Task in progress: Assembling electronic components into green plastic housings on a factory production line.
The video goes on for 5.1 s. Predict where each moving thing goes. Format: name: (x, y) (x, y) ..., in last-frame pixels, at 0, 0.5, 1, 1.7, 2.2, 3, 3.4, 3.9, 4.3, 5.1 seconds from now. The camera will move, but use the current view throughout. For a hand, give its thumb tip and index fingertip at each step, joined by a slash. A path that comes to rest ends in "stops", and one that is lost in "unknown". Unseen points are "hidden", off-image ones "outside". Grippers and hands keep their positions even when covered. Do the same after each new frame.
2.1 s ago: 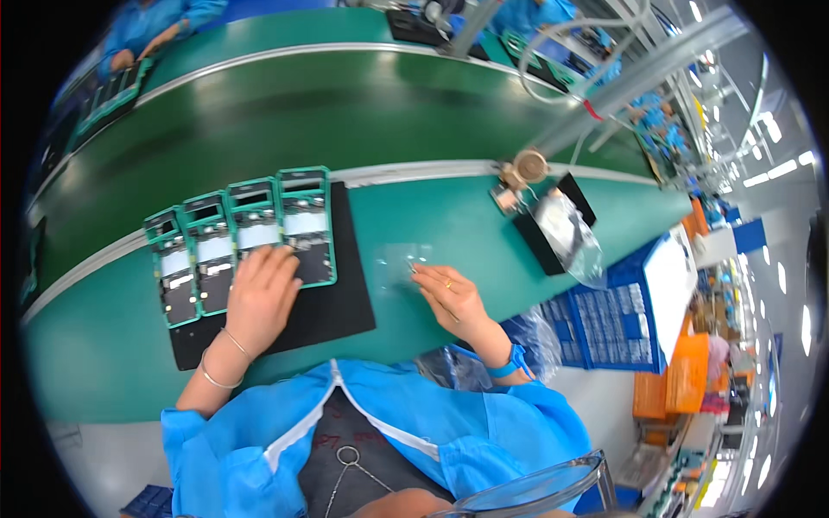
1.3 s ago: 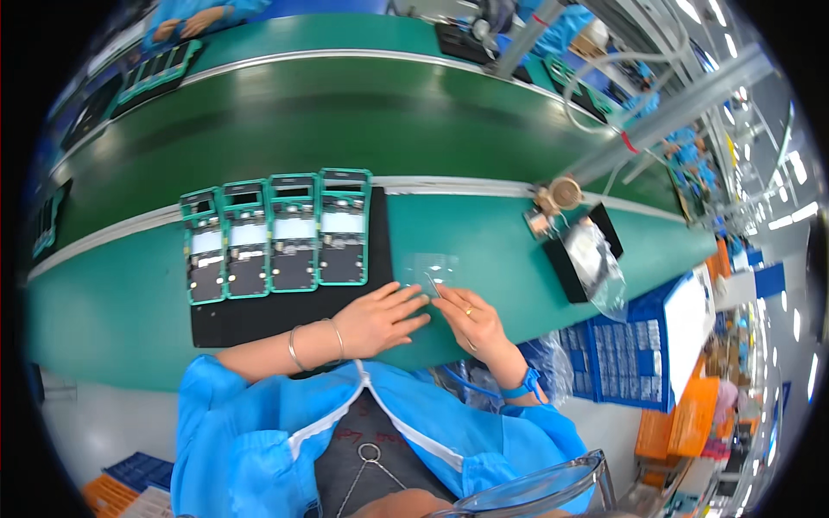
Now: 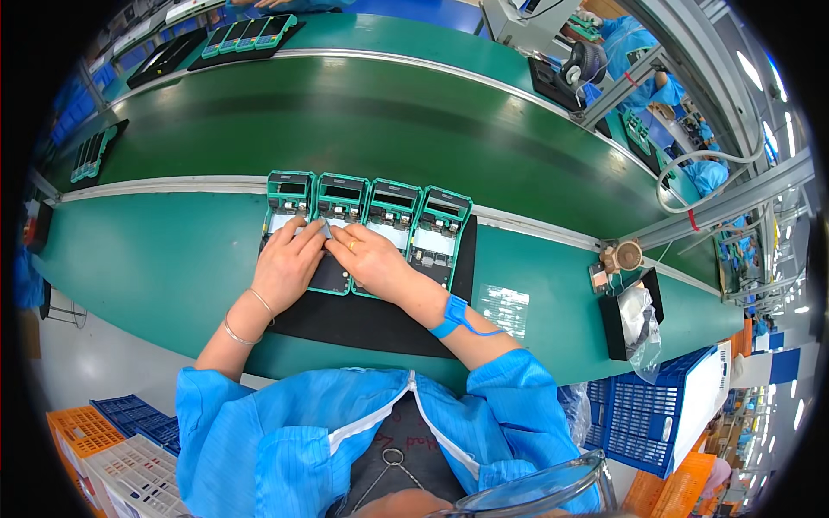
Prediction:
metal tweezers: (330, 234) (339, 234) (512, 355) (498, 329) (302, 238) (285, 228) (284, 229) (292, 233) (484, 288) (535, 301)
left hand: (318, 254)/(321, 237) (321, 257)/(324, 241) (425, 342)/(443, 320) (458, 363)/(478, 343) (273, 249)/(275, 232) (274, 251)/(276, 233) (274, 249)/(276, 229) (273, 253)/(278, 237) (270, 249)/(273, 236) (358, 347)/(378, 313)
right hand: (345, 260)/(331, 241) (356, 266)/(340, 246) (502, 350)/(502, 336) (495, 338)/(491, 324) (320, 268)/(303, 251) (302, 255)/(286, 236) (299, 255)/(287, 238) (311, 261)/(296, 244) (476, 284)/(469, 271) (528, 297)/(527, 285)

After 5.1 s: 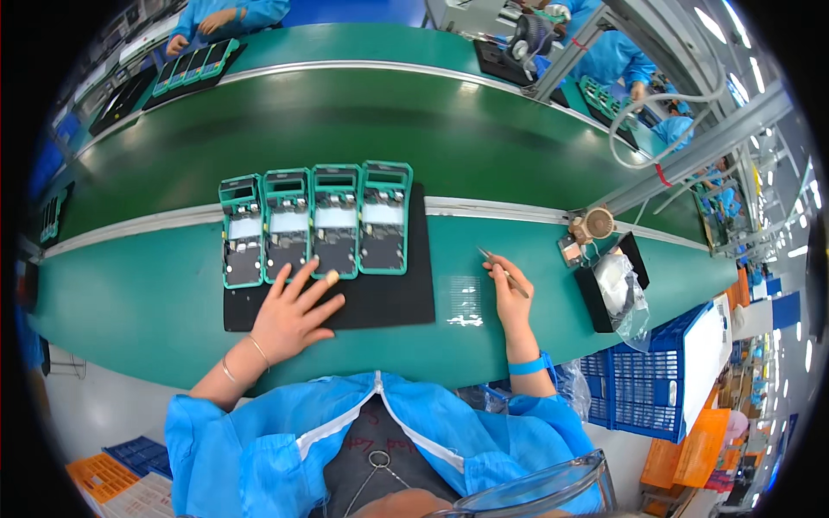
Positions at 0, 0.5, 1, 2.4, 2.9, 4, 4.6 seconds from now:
black mat with four green housings: (326, 249) (346, 294) (145, 268) stops
metal tweezers: (503, 272) (505, 322) (527, 263) (513, 262) stops
left hand: (326, 336)/(339, 299) (374, 275)/(383, 251) (423, 305)/(430, 296) (414, 303)/(419, 298) (411, 301)/(421, 290) (393, 276)/(402, 262) (396, 281)/(405, 269)
right hand: (494, 268)/(492, 257) (496, 311)/(492, 299) (521, 258)/(515, 247) (506, 254)/(500, 245) stops

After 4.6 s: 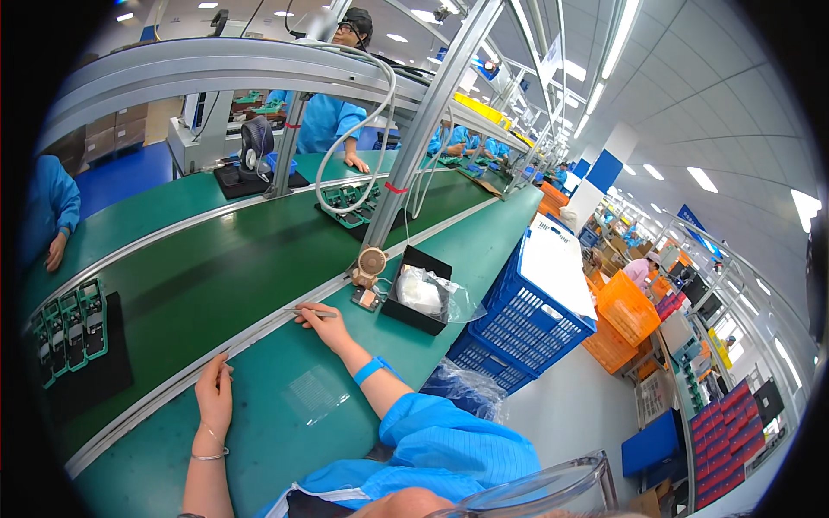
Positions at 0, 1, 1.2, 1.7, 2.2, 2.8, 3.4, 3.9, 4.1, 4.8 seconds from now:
black mat with four green housings: (356, 207) (356, 207) (356, 207) (356, 207) (356, 207) (356, 207) (356, 207) (307, 207) (303, 205) (206, 338)
metal tweezers: (315, 313) (313, 313) (311, 313) (312, 313) (312, 312) (315, 311) (345, 260) (344, 252) (328, 248) (215, 407)
left hand: (224, 371)/(225, 357) (224, 373)/(225, 358) (224, 372)/(225, 358) (223, 372)/(225, 360) (224, 373)/(226, 361) (223, 374)/(225, 362) (225, 374)/(227, 362) (224, 376)/(225, 365) (224, 374)/(226, 363) (154, 374)/(138, 365)
right hand: (302, 310)/(296, 307) (301, 311)/(294, 308) (300, 311)/(294, 308) (300, 311)/(293, 308) (299, 312)/(293, 309) (301, 310)/(295, 305) (333, 259)/(332, 261) (328, 250)/(326, 256) (314, 248)/(315, 257) (206, 421)/(214, 436)

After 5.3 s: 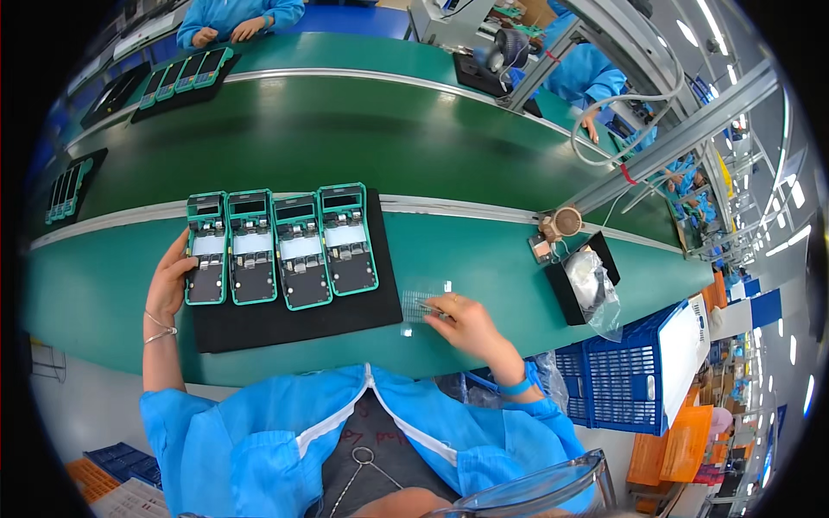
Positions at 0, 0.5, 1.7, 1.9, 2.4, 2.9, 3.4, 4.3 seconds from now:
metal tweezers: (434, 311) (432, 289) (482, 324) (463, 337) (459, 347) (451, 333) (385, 266) (393, 271)
clear film sheet with small strips: (425, 307) (447, 280) (444, 292) (438, 291) (455, 289) stops
left hand: (194, 260)/(196, 226) (208, 223)/(197, 199) (412, 349)/(424, 317) (401, 361)/(420, 331) (402, 366)/(424, 333) (405, 362)/(424, 333) (349, 304)/(358, 280) (366, 313)/(372, 283)
right hand: (425, 321)/(424, 304) (427, 294)/(436, 271) (470, 320)/(464, 313) (457, 341)/(454, 328) (452, 351)/(448, 338) (447, 342)/(440, 328) (392, 287)/(384, 272) (397, 288)/(388, 273)

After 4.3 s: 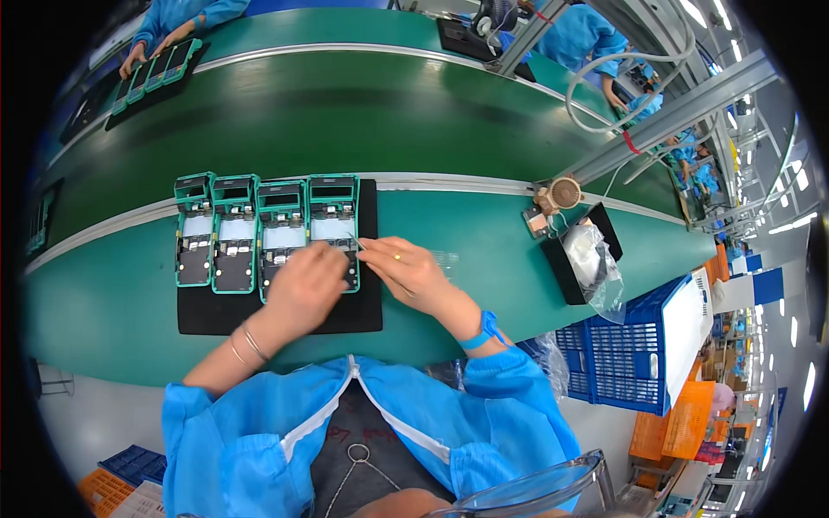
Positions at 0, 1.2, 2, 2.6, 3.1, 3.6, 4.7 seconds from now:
metal tweezers: (368, 251) (327, 236) (460, 327) (417, 287) (279, 244) (280, 244) (454, 319)
left hand: (344, 295)/(348, 264) (318, 264)/(319, 238) (406, 339)/(424, 314) (383, 334)/(394, 314) (273, 272)/(272, 250) (272, 271)/(272, 249) (407, 339)/(428, 316)
right hand: (373, 268)/(363, 254) (345, 262)/(330, 244) (453, 330)/(449, 318) (414, 297)/(402, 281) (303, 270)/(285, 253) (301, 273)/(285, 254) (449, 331)/(446, 318)

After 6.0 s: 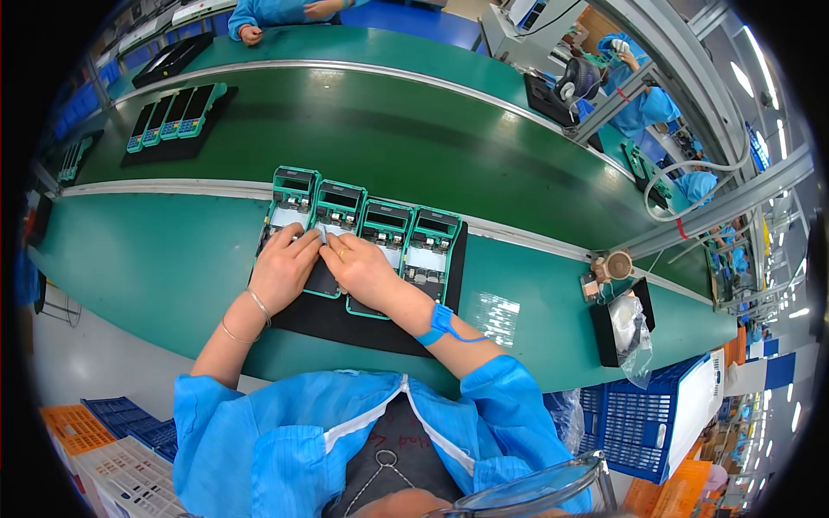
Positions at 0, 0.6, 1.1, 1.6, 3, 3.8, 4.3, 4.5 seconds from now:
metal tweezers: (325, 237) (325, 239) (512, 325) (502, 360) (285, 221) (295, 220) (513, 288) (541, 296)
left hand: (312, 258)/(317, 242) (310, 259)/(318, 241) (327, 262)/(334, 245) (455, 366)/(477, 350) (269, 244)/(276, 225) stops
right hand: (336, 271)/(326, 245) (335, 269)/(328, 248) (502, 325)/(503, 314) (497, 367)/(497, 356) (296, 246)/(286, 231) (303, 248)/(295, 234) (502, 282)/(500, 270) (533, 294)/(531, 284)

